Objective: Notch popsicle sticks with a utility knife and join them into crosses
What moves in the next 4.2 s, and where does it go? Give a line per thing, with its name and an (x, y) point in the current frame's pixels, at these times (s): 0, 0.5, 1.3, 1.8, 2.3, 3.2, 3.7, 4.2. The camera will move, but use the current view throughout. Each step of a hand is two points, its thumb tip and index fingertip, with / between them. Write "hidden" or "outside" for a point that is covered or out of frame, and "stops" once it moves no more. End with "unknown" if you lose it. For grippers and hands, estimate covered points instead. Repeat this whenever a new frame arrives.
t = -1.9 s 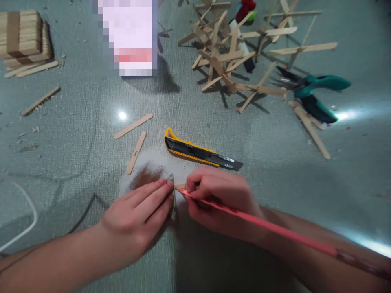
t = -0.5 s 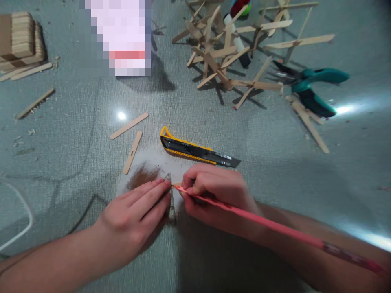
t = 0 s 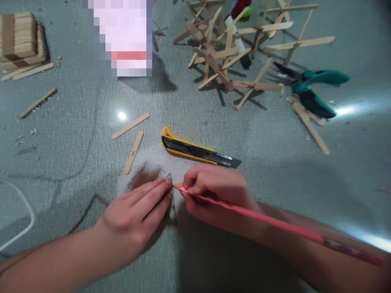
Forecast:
red pencil: (278, 223) (285, 220) (285, 258) (237, 199) (217, 123) (227, 116) stops
yellow and black utility knife: (198, 151) (198, 151) (198, 151) (198, 151) (198, 151) (196, 150) (235, 207) (248, 194)
wooden popsicle stick: (177, 186) (170, 187) (176, 198) (174, 189) (179, 190) stops
left hand: (163, 212)/(174, 197) (162, 213)/(159, 201) (167, 220)/(167, 201) (167, 212)/(166, 194) (171, 215)/(170, 189) (164, 221)/(167, 188) (165, 216)/(168, 186) (165, 215)/(168, 185)
right hand: (188, 195)/(200, 204) (192, 201)/(201, 211) (199, 202)/(204, 215) (213, 174)/(218, 151) (235, 128)/(243, 109) (191, 155)/(195, 142) (206, 178)/(199, 180) (208, 170)/(207, 163)

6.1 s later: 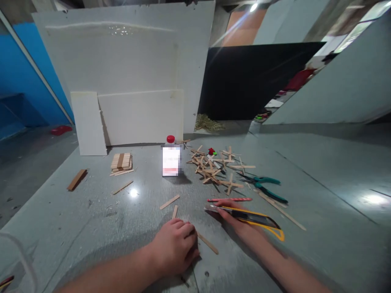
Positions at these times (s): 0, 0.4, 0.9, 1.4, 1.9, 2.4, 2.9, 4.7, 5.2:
yellow and black utility knife: (247, 218) (246, 219) (249, 228) (231, 228) (228, 233) (227, 234) (226, 234) hidden (229, 237)
wooden popsicle stick: (207, 243) (208, 243) (208, 229) (206, 232) (206, 234) (205, 232) (205, 232) (207, 235) (207, 236)
left hand: (200, 254)/(197, 241) (198, 249)/(196, 241) (205, 241)/(201, 225) (205, 244)/(202, 228) (205, 248)/(202, 232) (203, 243)/(202, 228) (200, 242)/(202, 228) (200, 257)/(203, 235) (200, 260)/(203, 235)
right hand: (218, 208)/(217, 205) (215, 204)/(212, 200) (217, 222)/(214, 221) (217, 226)/(213, 226) (214, 234)/(209, 231) stops

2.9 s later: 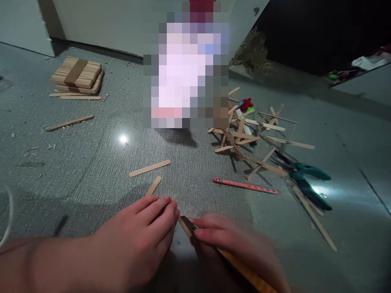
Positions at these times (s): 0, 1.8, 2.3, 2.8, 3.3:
yellow and black utility knife: (232, 260) hidden (237, 267) (236, 267) (231, 267)
left hand: (171, 241)/(182, 217) (163, 259)/(179, 225) (163, 260)/(180, 224) (165, 256)/(179, 224) (166, 254)/(181, 226)

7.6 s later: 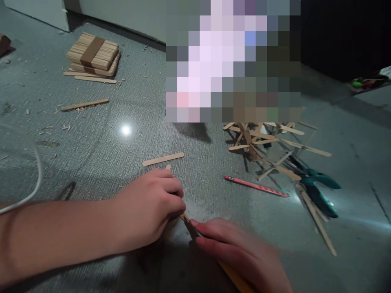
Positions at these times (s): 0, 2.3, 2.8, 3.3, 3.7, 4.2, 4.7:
yellow and black utility knife: (227, 269) hidden (238, 276) (232, 275) (228, 274) (233, 270) (245, 272)
wooden popsicle stick: (186, 220) (192, 222) (187, 222) (187, 222) (187, 222) (193, 227) (189, 221)
left hand: (182, 208)/(181, 223) (174, 209)/(176, 223) (179, 211)/(181, 222) (180, 211)/(180, 223) (180, 209)/(177, 223) (179, 234)/(170, 237) (168, 245)/(183, 228)

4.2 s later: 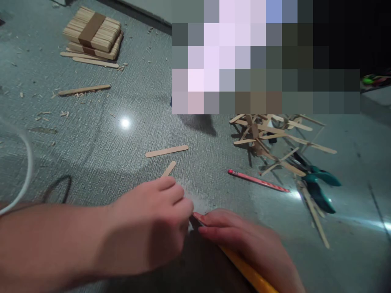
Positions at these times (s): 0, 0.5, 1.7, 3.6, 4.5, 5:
yellow and black utility knife: (237, 260) (249, 263) (261, 262) hidden (276, 258) (270, 260)
left hand: (181, 225)/(171, 227) (169, 235)/(184, 219) (170, 233)/(180, 217) (171, 240)/(179, 217) (186, 222)/(181, 220) (184, 200)/(184, 207)
right hand: (210, 243)/(196, 239) (214, 242)/(201, 240) (222, 245)/(210, 238) unknown

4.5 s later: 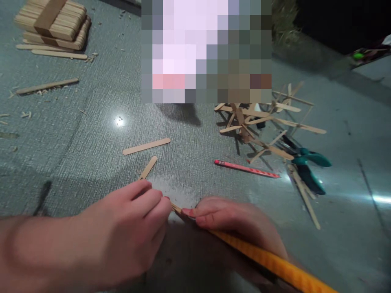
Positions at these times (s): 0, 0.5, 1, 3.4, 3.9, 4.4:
yellow and black utility knife: (252, 253) (246, 256) (220, 263) hidden hidden (254, 255)
wooden popsicle stick: (177, 210) (175, 212) (173, 210) (166, 204) (176, 218) (176, 212)
left hand: (166, 221)/(164, 219) (163, 198)/(166, 204) (170, 199)/(168, 209) (169, 207)/(184, 200) (172, 204)/(173, 213) (166, 197)/(166, 203)
right hand: (209, 242)/(196, 233) (199, 239)/(192, 230) (194, 241)/(173, 229) unknown

